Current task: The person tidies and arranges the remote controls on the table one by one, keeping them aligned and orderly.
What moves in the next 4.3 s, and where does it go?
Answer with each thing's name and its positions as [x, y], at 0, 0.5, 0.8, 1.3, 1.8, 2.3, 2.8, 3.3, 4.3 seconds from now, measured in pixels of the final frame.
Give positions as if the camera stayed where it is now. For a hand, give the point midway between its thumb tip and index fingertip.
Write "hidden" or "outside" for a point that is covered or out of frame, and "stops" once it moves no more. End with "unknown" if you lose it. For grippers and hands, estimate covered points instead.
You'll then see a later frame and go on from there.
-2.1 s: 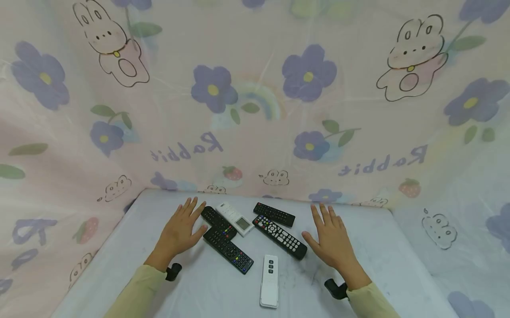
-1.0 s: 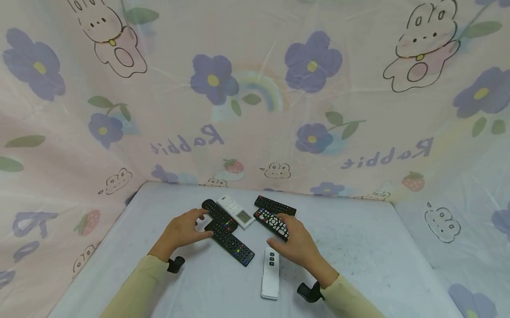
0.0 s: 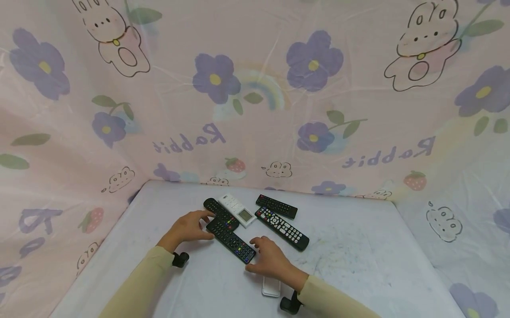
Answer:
left hand: [216, 228] [217, 229] [217, 229] [217, 228] [216, 228] [214, 228] [214, 230] [216, 239] [213, 255]
right hand: [250, 258] [249, 258] [248, 259] [249, 258] [249, 255] [251, 252] [256, 245] [262, 238] [263, 230]

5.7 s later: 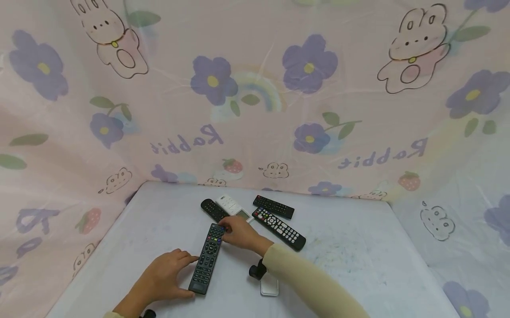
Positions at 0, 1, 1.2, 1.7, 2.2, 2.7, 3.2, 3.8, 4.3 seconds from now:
left hand: [199, 279] [191, 276] [191, 276] [189, 267] [194, 229] [198, 213] [204, 207] [208, 206] [208, 206]
right hand: [221, 233] [212, 234] [213, 234] [224, 235] [234, 233] [233, 231] stops

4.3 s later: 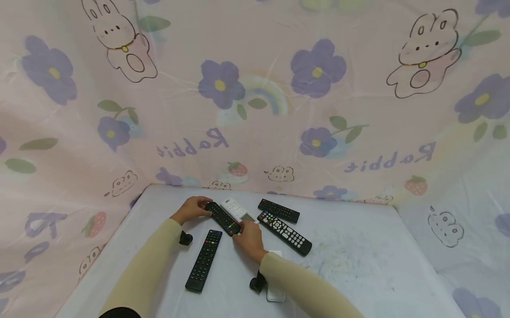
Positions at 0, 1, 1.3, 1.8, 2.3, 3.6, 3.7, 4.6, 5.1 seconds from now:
rounded black remote: [222, 218] [221, 214] [221, 214] [221, 213] [225, 212] [232, 217] [232, 218] [234, 226] [231, 232]
left hand: [213, 209] [210, 202] [210, 203] [211, 201] [213, 203] [213, 218] [213, 219] [215, 235] [214, 243]
right hand: [239, 232] [237, 229] [238, 227] [237, 229] [244, 223] [256, 220] stops

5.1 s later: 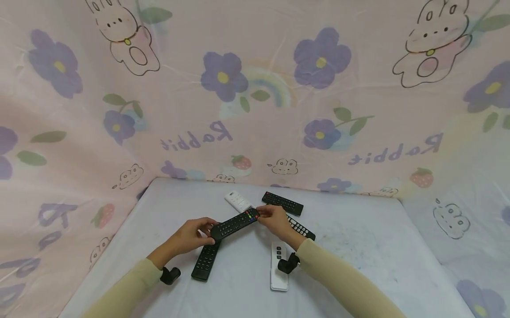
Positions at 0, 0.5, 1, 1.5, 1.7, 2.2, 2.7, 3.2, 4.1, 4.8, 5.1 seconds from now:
rounded black remote: [235, 224] [228, 233] [228, 241] [225, 248] [225, 248] [224, 249] [223, 249] [223, 243] stops
left hand: [218, 235] [218, 246] [220, 260] [219, 269] [219, 269] [220, 271] [221, 270] [230, 270] [279, 278] stops
right hand: [259, 216] [252, 218] [245, 225] [238, 230] [237, 231] [235, 232] [235, 231] [245, 222] [274, 237] [280, 246] [279, 248]

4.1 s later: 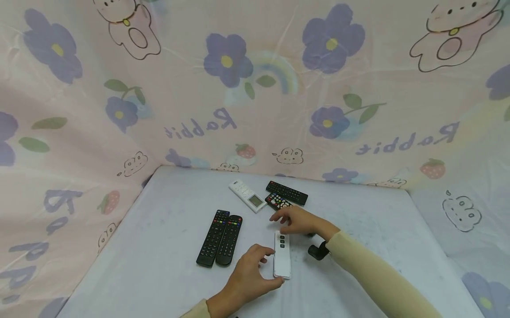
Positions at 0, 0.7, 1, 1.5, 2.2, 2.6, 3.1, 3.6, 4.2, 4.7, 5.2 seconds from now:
slim white remote with black buttons: [282, 254] [281, 254] [281, 254] [280, 253] [262, 248] [255, 245] [251, 243] [247, 242] [245, 243] stops
left hand: [282, 269] [282, 271] [282, 269] [280, 268] [263, 263] [254, 260] [251, 256] [246, 256] [242, 257] stops
right hand: [278, 227] [284, 236] [283, 239] [282, 238] [265, 234] [258, 231] [255, 229] [251, 229] stops

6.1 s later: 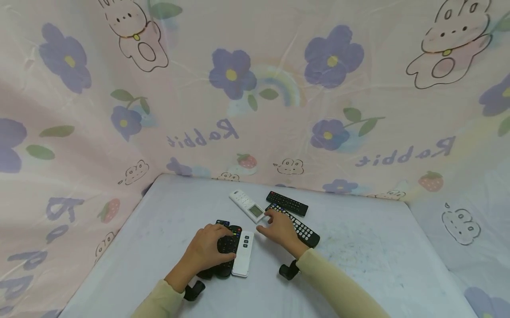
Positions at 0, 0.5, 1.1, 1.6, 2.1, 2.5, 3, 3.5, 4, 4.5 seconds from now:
left hand: [236, 247] [233, 225] [230, 203] [233, 197] [236, 198] [237, 198] [236, 197] [237, 200] [239, 200] [236, 205]

